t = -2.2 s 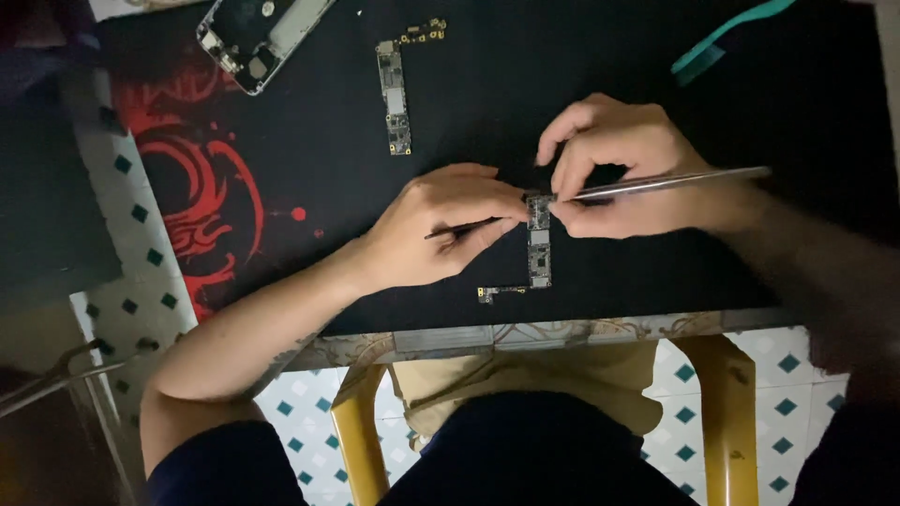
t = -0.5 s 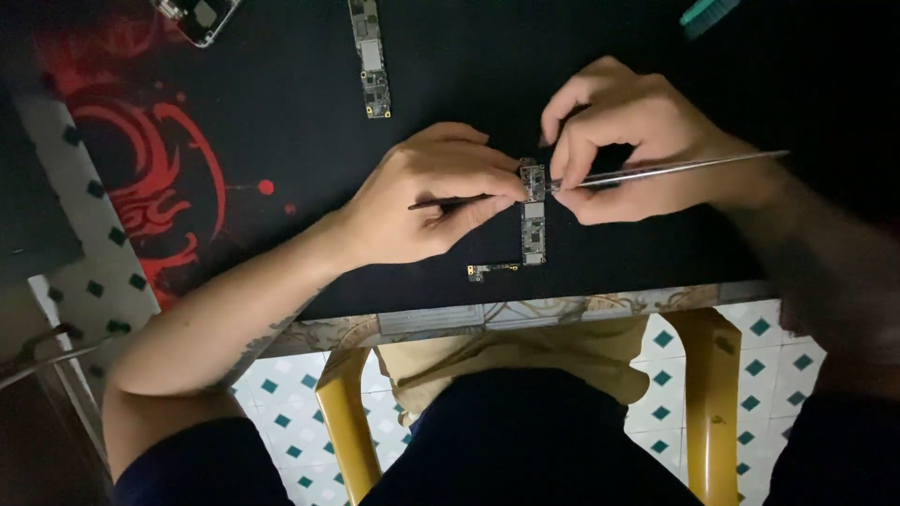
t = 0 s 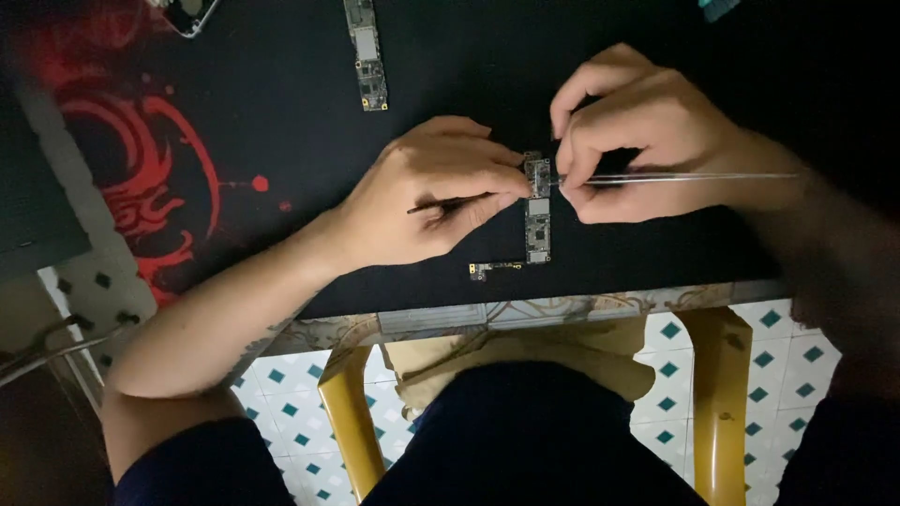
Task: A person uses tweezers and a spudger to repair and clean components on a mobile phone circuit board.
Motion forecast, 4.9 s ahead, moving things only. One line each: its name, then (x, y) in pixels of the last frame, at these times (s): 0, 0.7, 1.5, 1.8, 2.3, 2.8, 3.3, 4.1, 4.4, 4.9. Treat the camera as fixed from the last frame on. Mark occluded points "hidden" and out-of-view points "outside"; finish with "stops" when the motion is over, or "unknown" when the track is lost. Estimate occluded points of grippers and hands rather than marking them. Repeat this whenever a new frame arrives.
silver perforated tweezers: (675, 177) (680, 172) (681, 156) (672, 164) (674, 159) (674, 159) (677, 148) stops
thin black spudger: (449, 204) (446, 228) (442, 215) (441, 217) (441, 214) (442, 213) (444, 217) (450, 206) stops

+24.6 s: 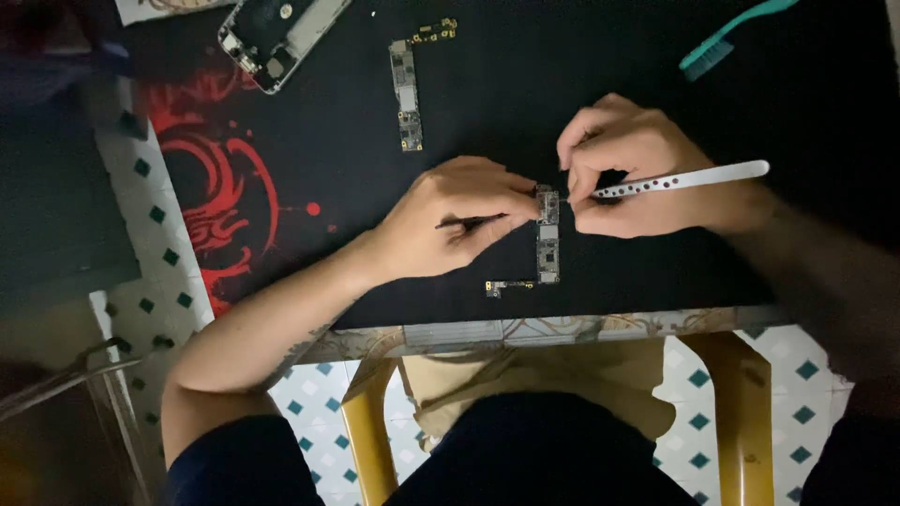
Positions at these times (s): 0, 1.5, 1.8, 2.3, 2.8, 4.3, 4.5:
silver perforated tweezers: (664, 183) (666, 181) (667, 201) (669, 184) stops

